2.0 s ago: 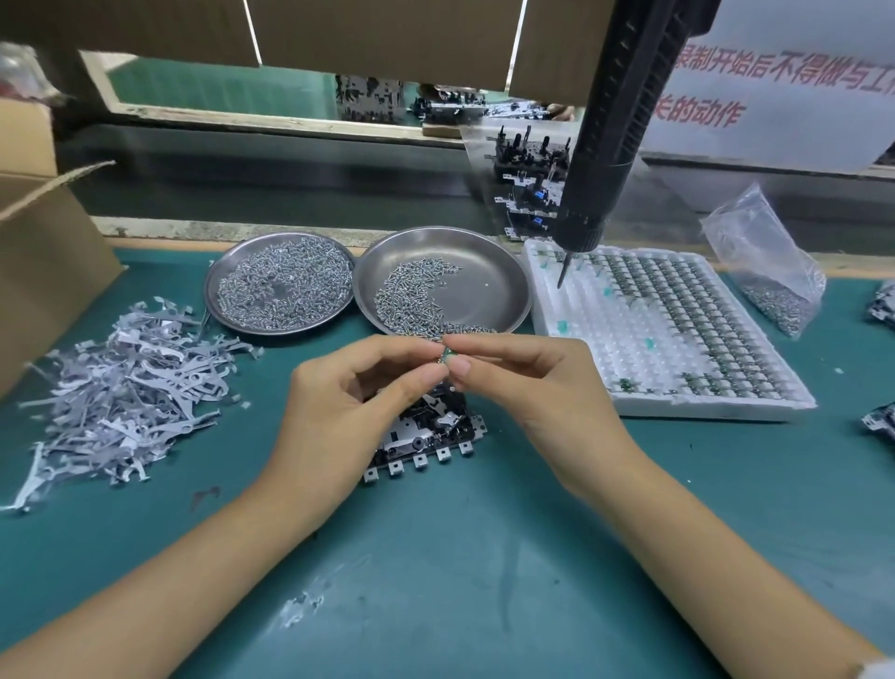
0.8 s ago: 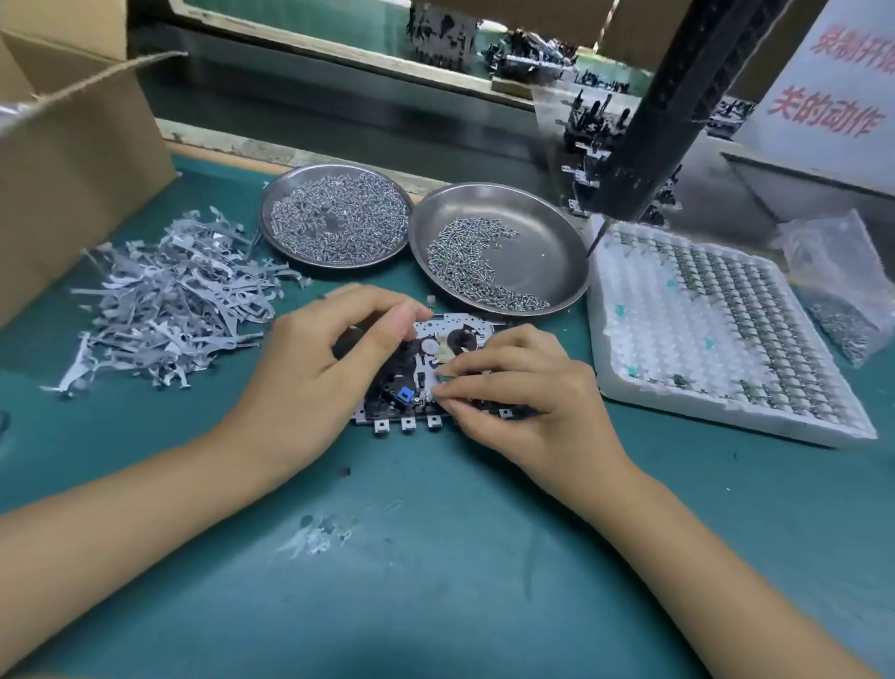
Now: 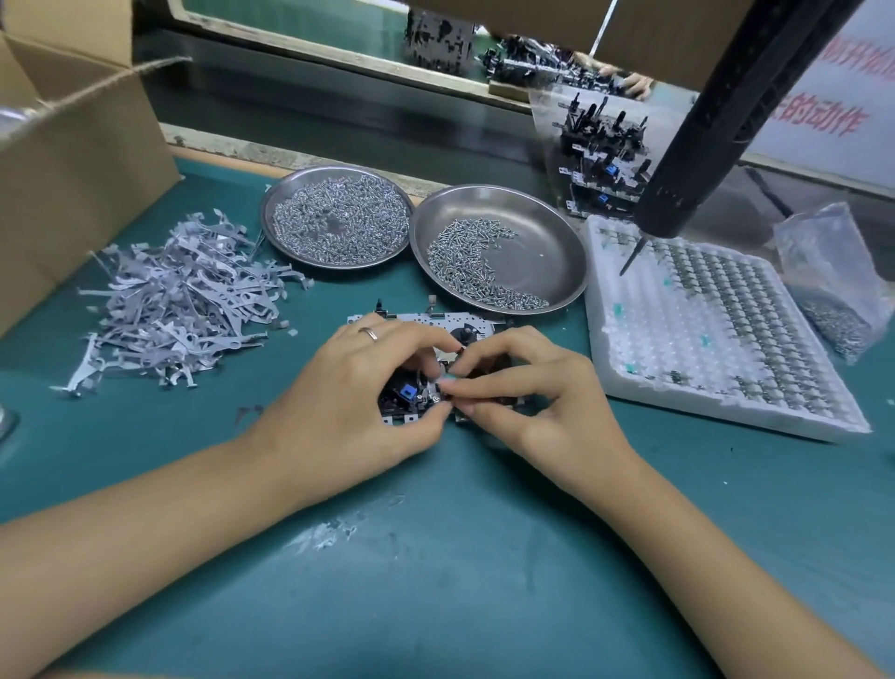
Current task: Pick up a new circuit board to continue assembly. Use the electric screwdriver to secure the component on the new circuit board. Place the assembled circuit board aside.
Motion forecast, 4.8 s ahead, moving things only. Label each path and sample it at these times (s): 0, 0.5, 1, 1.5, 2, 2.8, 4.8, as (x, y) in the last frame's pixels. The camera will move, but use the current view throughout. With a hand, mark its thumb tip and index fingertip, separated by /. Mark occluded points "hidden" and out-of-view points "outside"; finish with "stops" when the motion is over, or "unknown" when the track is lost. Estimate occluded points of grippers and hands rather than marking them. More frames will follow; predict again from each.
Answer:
black electric screwdriver: (730, 105) outside (636, 74) (612, 121) (609, 125) (612, 132) outside
black and silver circuit board: (436, 372) (443, 364) (435, 368) (431, 370) (430, 370) (440, 369) outside
left hand: (442, 407)/(455, 352) (449, 410)/(459, 381) (446, 409)/(453, 378) (445, 407)/(451, 380) (444, 405)/(449, 380) (444, 409)/(457, 377) (519, 191)/(525, 178)
right hand: (452, 399)/(441, 382) (651, 103)/(814, 23) (484, 190)/(558, 122) (468, 220)/(539, 187) (465, 223)/(535, 177) (494, 226)/(551, 186) (531, 326)/(513, 282)

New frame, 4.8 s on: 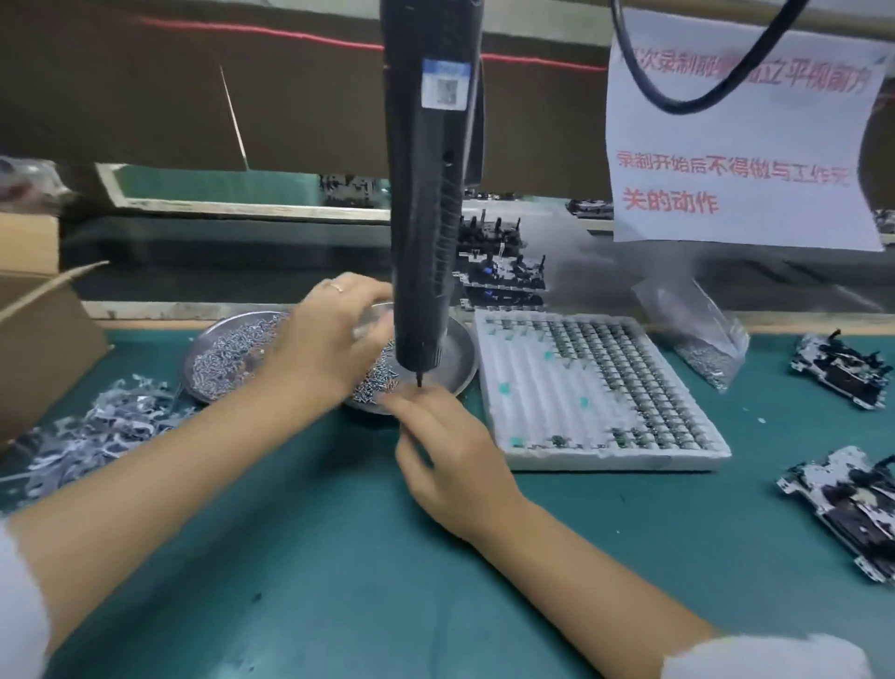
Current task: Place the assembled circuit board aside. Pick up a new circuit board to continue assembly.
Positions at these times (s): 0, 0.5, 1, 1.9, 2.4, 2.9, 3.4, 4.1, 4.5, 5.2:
black and silver circuit board: (501, 273) (464, 254) (431, 236) (340, 467) (338, 467) (339, 470) (346, 468) (342, 467) (343, 468) (352, 464)
flat silver metal lever: hidden hidden hidden hidden hidden (349, 469) (360, 456) (361, 463) (359, 471) (362, 483)
right hand: (418, 421)/(395, 388) (428, 405)/(412, 367) (431, 406)/(418, 365) (350, 506)/(344, 466) (352, 491)/(345, 465) (376, 446)/(355, 413) (376, 456)/(362, 436) (378, 463)/(362, 445) (381, 466)/(363, 456) (378, 477)/(379, 477)

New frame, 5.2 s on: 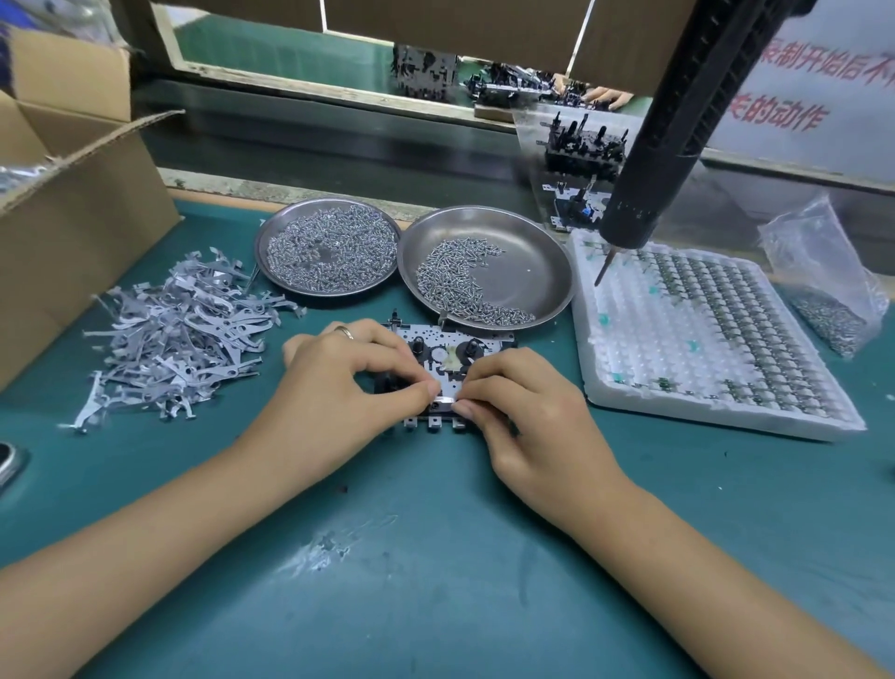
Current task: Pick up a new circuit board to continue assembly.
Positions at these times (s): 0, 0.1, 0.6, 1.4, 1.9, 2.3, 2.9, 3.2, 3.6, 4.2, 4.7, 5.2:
left hand: (457, 384)/(460, 369) (459, 387)/(462, 367) (452, 389)/(450, 380) (444, 393)/(441, 394) (447, 380)/(445, 358) (349, 267)/(351, 248) (348, 259)/(351, 245) (397, 277)/(403, 264) (432, 295)/(434, 278) (470, 319)/(459, 277) (469, 316)/(458, 270) (452, 299)/(454, 271)
right hand: (466, 394)/(465, 394) (466, 394)/(466, 394) (475, 372)/(472, 382) (464, 392)/(468, 396) (497, 345)/(485, 357) (499, 347)/(489, 364) (494, 344)/(484, 347) (507, 298)/(496, 276) (501, 301)/(498, 291) (476, 301)/(483, 281) (465, 303)/(475, 285) (469, 298)/(459, 277)

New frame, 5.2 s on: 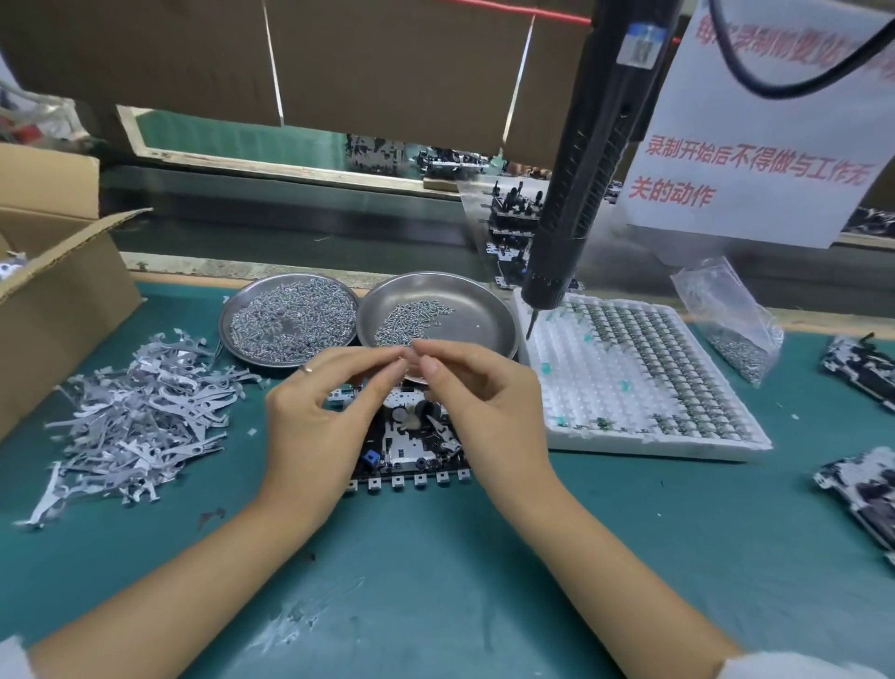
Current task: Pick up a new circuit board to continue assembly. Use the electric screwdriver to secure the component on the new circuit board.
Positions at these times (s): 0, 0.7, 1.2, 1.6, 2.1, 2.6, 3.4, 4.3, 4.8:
black electric screwdriver: (594, 140) (594, 140) (594, 140) (594, 140) (594, 140) (594, 140) (594, 140) (578, 183) (481, 241)
small green and metal component: hidden (647, 363) (491, 398) (441, 387) (446, 389) (427, 411) (399, 454) stops
left hand: (405, 365)/(405, 341) (385, 353)/(385, 341) (419, 382)/(422, 359) (435, 397)/(442, 373) (442, 398)/(444, 376) (435, 416)/(430, 364) (394, 424)/(405, 408) (410, 468)/(418, 441) (407, 469)/(414, 440)
right hand: (420, 363)/(409, 347) (675, 373)/(632, 353) (497, 415)/(493, 402) (445, 401)/(442, 375) (445, 398)/(442, 373) (436, 419)/(426, 397) (411, 461)/(398, 452) (567, 203)/(666, 151) (427, 271)/(466, 252)

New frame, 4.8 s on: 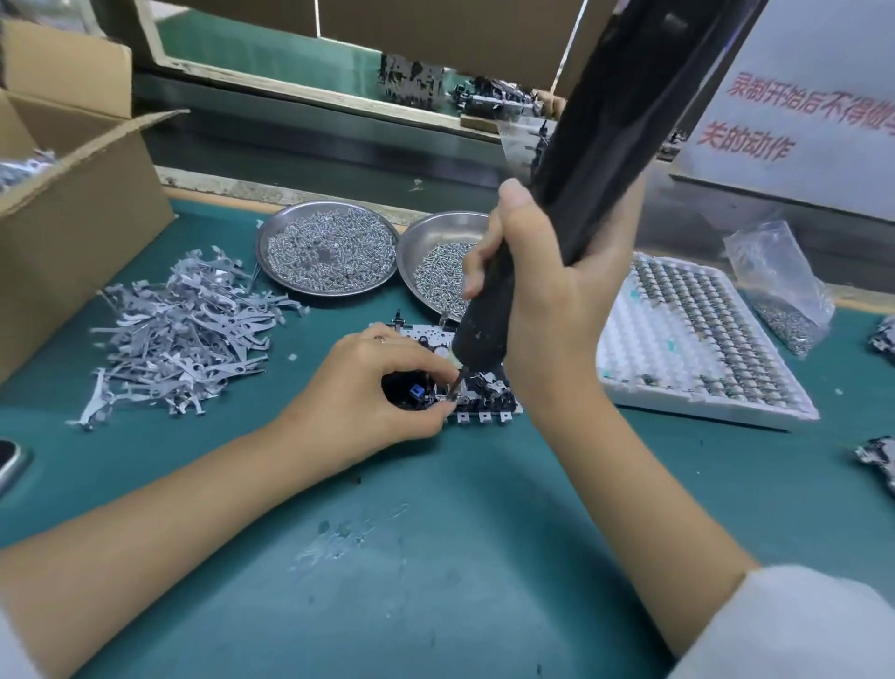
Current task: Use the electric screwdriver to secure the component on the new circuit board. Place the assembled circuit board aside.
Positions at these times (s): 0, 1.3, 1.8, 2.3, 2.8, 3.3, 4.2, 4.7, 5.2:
black electric screwdriver: (594, 147) (581, 177) (580, 179) (590, 185) (625, 152) (734, 26) stops
black and silver circuit board: (447, 375) (443, 378) (442, 377) (448, 377) (452, 379) (486, 440) outside stops
black and silver circuit board: hidden hidden hidden hidden hidden (580, 222) (580, 222) (587, 221) (568, 174)
left hand: (449, 408)/(459, 378) (447, 407)/(458, 381) (446, 409)/(453, 383) (448, 410)/(461, 378) (466, 392)/(464, 355) (368, 281)/(398, 272) (490, 217)/(505, 204) (571, 223)/(581, 210) (512, 177)/(534, 151)
right hand: (505, 191)/(553, 172) (489, 212)/(540, 191) (488, 216)/(547, 190) (509, 210)/(560, 185) (598, 238)/(658, 204) (410, 491)/(422, 473) (531, 333)/(521, 299) (529, 325)/(539, 265) (525, 335)/(545, 269)

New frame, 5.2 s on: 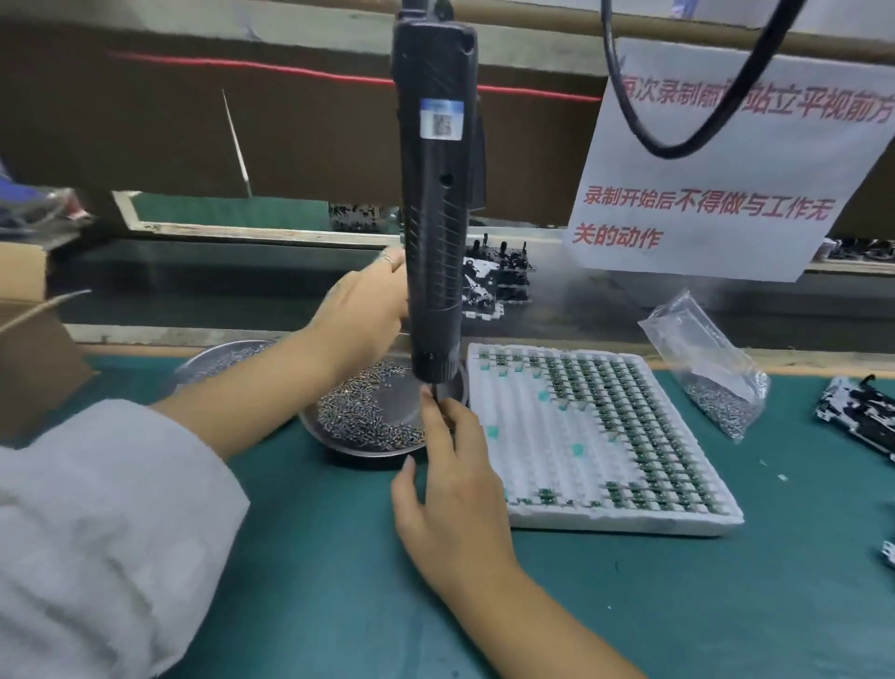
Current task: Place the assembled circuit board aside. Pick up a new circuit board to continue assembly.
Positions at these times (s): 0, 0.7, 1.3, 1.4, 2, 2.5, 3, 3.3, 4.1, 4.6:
black and silver circuit board: (461, 287) (304, 540) (313, 519) (315, 519) (312, 528) (323, 523) (328, 522) (325, 523) (315, 524) (314, 522)
flat silver metal lever: hidden hidden hidden (89, 462) (301, 529) (310, 524) (306, 539) (310, 535) (304, 545) (304, 545)
left hand: (395, 302)/(415, 276) (248, 632)/(258, 561) (107, 494)/(121, 475) (95, 471)/(106, 450) (297, 528)/(306, 535) (302, 538)/(313, 516) (300, 548)/(300, 528) (300, 548)/(309, 518) (238, 399)/(244, 395) (232, 382)/(226, 398)
right hand: (405, 462)/(421, 391) (287, 599)/(291, 545) (304, 578)/(303, 518) (303, 577)/(303, 518) (331, 510)/(313, 485) (333, 520)/(321, 501) (327, 554)/(316, 524) (341, 521)/(324, 507) (352, 505)/(336, 490) (351, 504)/(335, 490)

